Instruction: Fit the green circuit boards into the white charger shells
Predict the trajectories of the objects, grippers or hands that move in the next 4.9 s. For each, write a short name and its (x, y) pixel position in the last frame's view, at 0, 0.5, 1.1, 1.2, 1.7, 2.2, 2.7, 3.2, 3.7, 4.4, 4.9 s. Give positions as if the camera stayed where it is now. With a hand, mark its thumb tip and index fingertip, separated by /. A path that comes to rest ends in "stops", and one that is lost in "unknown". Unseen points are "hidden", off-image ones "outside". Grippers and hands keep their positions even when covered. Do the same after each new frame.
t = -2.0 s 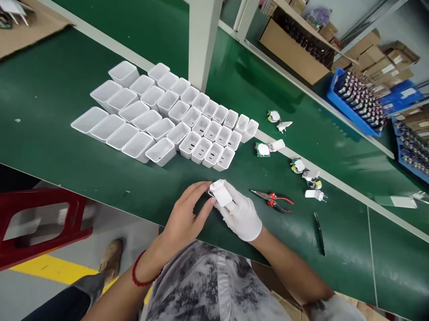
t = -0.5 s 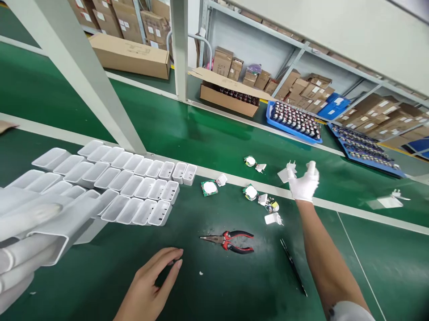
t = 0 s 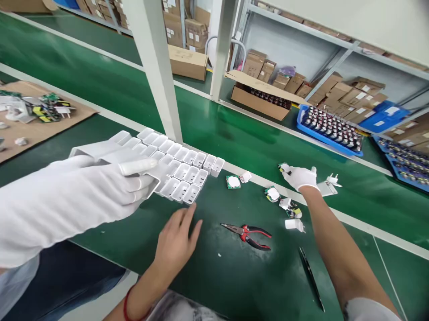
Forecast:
green circuit board with white pad: (285, 169) (265, 209) (236, 263) (240, 264) (277, 264) (299, 263) (267, 266) (241, 268) (238, 265) (226, 256) hidden
white charger shell: (191, 193) (208, 254) (212, 262) (212, 264) (244, 206) (271, 230) (235, 260) (234, 258) (233, 259) (222, 259) (217, 262)
green circuit board with white pad: (233, 182) (233, 182) (233, 182) (233, 182) (236, 182) (270, 215) stops
left hand: (199, 222)/(199, 209) (210, 264)/(209, 267) (218, 275)/(216, 238) (217, 279)/(218, 241) (247, 213)/(240, 207) (274, 239)/(267, 230) (245, 279)/(248, 239) (243, 272)/(246, 238) (240, 272)/(246, 239) (231, 268)/(230, 241) (207, 289)/(208, 251)

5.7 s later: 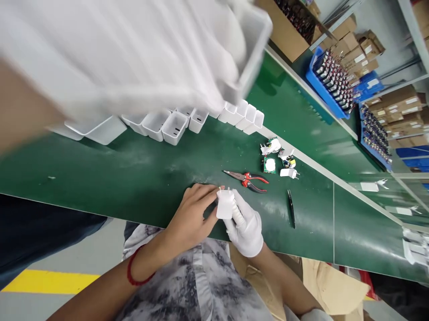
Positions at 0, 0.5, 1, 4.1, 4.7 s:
white charger shell: (225, 204) (229, 204) (282, 193) (373, 160) (373, 160)
green circuit board with white pad: (274, 144) (274, 144) (274, 144) (307, 138) (275, 193)
white charger shell: hidden hidden (233, 134) (238, 126) (213, 189)
left hand: (218, 204)/(228, 189) (220, 201)/(228, 192) (217, 203)/(222, 191) (246, 154)/(250, 142) (221, 201)/(221, 199)
right hand: (227, 213)/(227, 193) (225, 215)/(230, 196) (282, 199)/(290, 185) (306, 149)/(317, 136) (279, 208)/(296, 181)

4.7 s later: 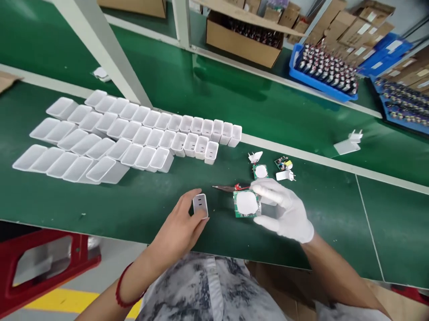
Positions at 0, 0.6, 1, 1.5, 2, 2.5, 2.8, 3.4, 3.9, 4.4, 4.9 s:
green circuit board with white pad: (247, 202) (216, 200) (202, 214) (205, 213) (208, 214) (212, 213) hidden hidden hidden hidden hidden
white charger shell: (200, 206) (197, 213) (201, 216) (204, 213) (207, 214) (210, 213) (212, 215) (213, 216) (217, 212) (221, 220) (216, 213)
left hand: (205, 216)/(205, 214) (198, 223)/(191, 212) (201, 225)/(201, 201) (203, 220)/(210, 195) (206, 221)/(215, 195) (212, 216)/(213, 200) (207, 218)/(213, 202) (215, 218)/(213, 203) (215, 229)/(215, 202) (201, 230)/(200, 205) (209, 229)/(209, 205)
right hand: (253, 217)/(255, 190) (226, 212)/(219, 188) (216, 225)/(205, 208) (213, 221)/(213, 216) (211, 220)/(213, 214) (214, 227)/(213, 207) (213, 224)/(211, 208) (216, 227)/(214, 206) (222, 224)/(215, 211) (225, 230)/(217, 215) (221, 227)/(217, 209)

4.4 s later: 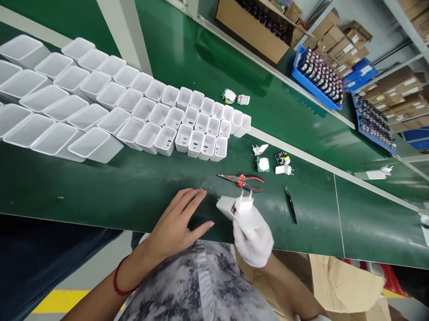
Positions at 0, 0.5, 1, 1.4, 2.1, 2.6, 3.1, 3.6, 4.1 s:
white charger shell: (227, 208) (223, 201) (232, 205) (303, 179) (309, 172) (283, 206) (313, 198) (334, 193) (353, 193)
black tweezers: (292, 205) (292, 205) (292, 205) hidden hidden (286, 195) (313, 213) (296, 205) hidden
left hand: (209, 218)/(209, 192) (217, 216)/(217, 192) (226, 213)/(229, 195) (240, 210)/(245, 196) (257, 203)/(258, 185) (286, 198)/(267, 193) (288, 174)/(290, 180) (294, 163)/(296, 167) (314, 166)/(297, 168)
right hand: (231, 218)/(225, 203) (227, 214)/(226, 197) (235, 213)/(236, 197) (309, 174)/(297, 169) (315, 173)/(302, 165) (294, 205)/(295, 203) (337, 229)/(328, 207) (315, 236)/(300, 208) (305, 226)/(293, 205)

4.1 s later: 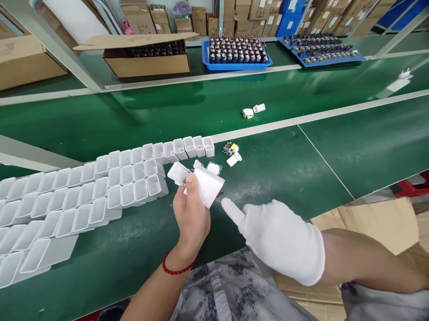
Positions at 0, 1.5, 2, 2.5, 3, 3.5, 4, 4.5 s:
white charger shell: (208, 187) (235, 102) (255, 124) stops
green circuit board with white pad: (248, 113) (248, 113) (232, 120) (217, 127) (166, 230) (137, 276) (149, 225) (138, 237)
white charger shell: (156, 185) (156, 185) (156, 185) (156, 185) (156, 185) (156, 185) (154, 185) (163, 238)
left hand: (190, 172)/(200, 173) (215, 159)/(210, 142) unknown
right hand: (241, 218)/(227, 202) (232, 113)/(234, 101) unknown

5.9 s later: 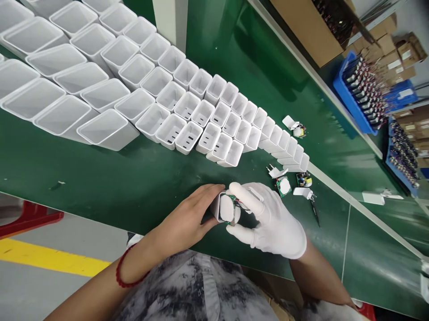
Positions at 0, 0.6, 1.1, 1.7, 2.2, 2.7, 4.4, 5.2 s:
green circuit board with white pad: (227, 208) (228, 205) (227, 203) (224, 209) (218, 212) (225, 212) hidden (252, 240)
white charger shell: (219, 208) (220, 208) (219, 208) (217, 208) (206, 207) (212, 209) (230, 228) (231, 231)
circuit board with yellow transformer: (299, 131) (299, 131) (299, 131) (299, 131) hidden hidden (300, 229) (300, 229)
left hand: (216, 216)/(227, 187) (216, 216)/(228, 188) (214, 217)/(227, 188) (214, 213)/(227, 188) (209, 211)/(216, 189) (219, 213)/(227, 192) (232, 241)/(244, 218) (235, 241)/(245, 219)
right hand: (231, 218)/(231, 187) (233, 218)/(224, 181) (233, 216)/(226, 181) unknown

